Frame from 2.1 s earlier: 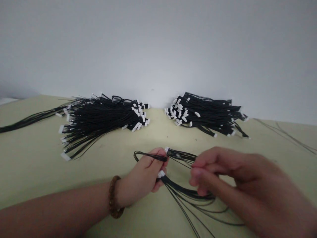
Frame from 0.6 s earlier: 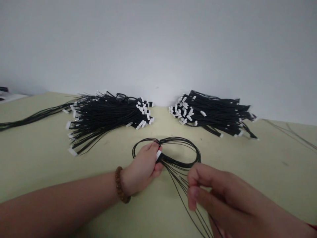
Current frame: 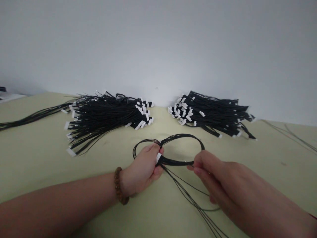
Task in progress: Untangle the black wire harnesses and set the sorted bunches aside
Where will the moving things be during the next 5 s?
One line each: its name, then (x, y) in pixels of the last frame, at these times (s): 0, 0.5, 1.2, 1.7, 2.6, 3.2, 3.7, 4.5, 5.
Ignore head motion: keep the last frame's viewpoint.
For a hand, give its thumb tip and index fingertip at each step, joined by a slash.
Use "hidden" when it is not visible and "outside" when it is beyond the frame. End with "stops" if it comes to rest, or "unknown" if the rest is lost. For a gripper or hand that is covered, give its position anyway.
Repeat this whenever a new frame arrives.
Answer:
black wire harness with white connectors: (168, 159) (169, 161) (174, 172) (174, 172) (170, 163) (169, 163) (171, 163) (173, 170) (176, 172)
left hand: (163, 149)/(162, 153) (162, 147)/(163, 154) (174, 153)/(174, 166) (173, 152)/(174, 166) (164, 147)/(164, 154) (165, 146)/(165, 155) unknown

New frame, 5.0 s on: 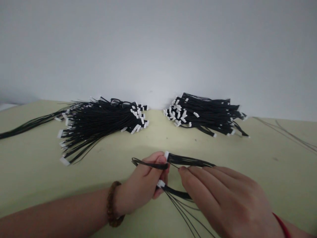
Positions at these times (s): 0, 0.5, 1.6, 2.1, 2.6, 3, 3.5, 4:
black wire harness with white connectors: (169, 177) (166, 168) (164, 167) (169, 174) (169, 176) stops
left hand: (167, 157)/(166, 173) (160, 152)/(162, 161) (159, 152)/(160, 160) (165, 154)/(165, 166) (163, 156)/(162, 175) (164, 157)/(162, 176) stops
right hand: (194, 186)/(183, 183) (193, 168)/(193, 168) (199, 160)/(193, 163) (193, 168)/(195, 179) (188, 172)/(195, 184) (188, 175)/(196, 189) (185, 178)/(194, 191) (186, 186)/(191, 198)

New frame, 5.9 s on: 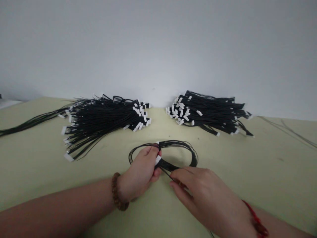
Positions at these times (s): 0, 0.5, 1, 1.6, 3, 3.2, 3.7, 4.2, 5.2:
black wire harness with white connectors: (165, 162) (166, 163) (170, 166) (172, 175) hidden (164, 157) (170, 160) (170, 172) (176, 174)
right hand: (175, 182)/(174, 187) (181, 175)/(181, 185) (240, 138)/(234, 138) (196, 183)/(192, 184) (187, 196)/(179, 191) (189, 196)/(181, 209) (252, 127)/(242, 128) (194, 179)/(198, 193) (222, 187)/(205, 194)

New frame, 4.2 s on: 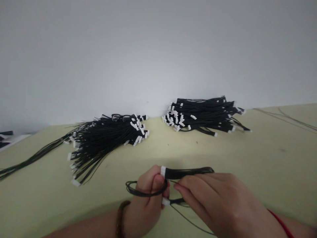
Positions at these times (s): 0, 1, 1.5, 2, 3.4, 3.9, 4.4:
black wire harness with white connectors: (166, 185) (170, 187) (171, 187) (171, 188) (171, 189) (172, 190) (171, 193)
left hand: (160, 174)/(166, 193) (169, 181)/(166, 191) (168, 181)/(165, 192) (172, 185)/(168, 191) (171, 176)/(171, 194) (170, 177)/(171, 195) (174, 179)/(172, 196)
right hand: (185, 190)/(191, 203) (211, 195)/(196, 203) (204, 199)/(191, 205) (209, 200)/(192, 206) (204, 198)/(190, 203) (200, 195)/(187, 201) (189, 190)/(182, 195)

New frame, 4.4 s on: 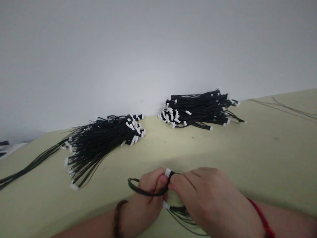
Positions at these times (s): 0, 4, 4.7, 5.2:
black wire harness with white connectors: hidden hidden (40, 163) (41, 176)
left hand: (168, 176)/(167, 193) (146, 147)/(145, 142) (57, 131)/(57, 130) (21, 172)/(20, 174)
right hand: (182, 186)/(176, 192) (189, 133)/(191, 121) (190, 133)/(190, 123) (190, 133)/(190, 125)

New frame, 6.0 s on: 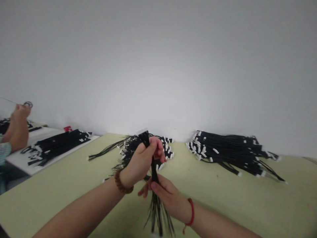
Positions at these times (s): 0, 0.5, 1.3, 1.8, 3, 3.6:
black wire harness with white connectors: (154, 172) (172, 162) (271, 212) (214, 174) (201, 176) (208, 175)
left hand: (158, 138)/(161, 149) (163, 132)/(162, 140) (222, 170)/(217, 177) (207, 152)/(206, 159) (204, 160)/(203, 157) (203, 162)/(194, 166)
right hand: (150, 181)/(147, 188) (199, 188)/(192, 181) unknown

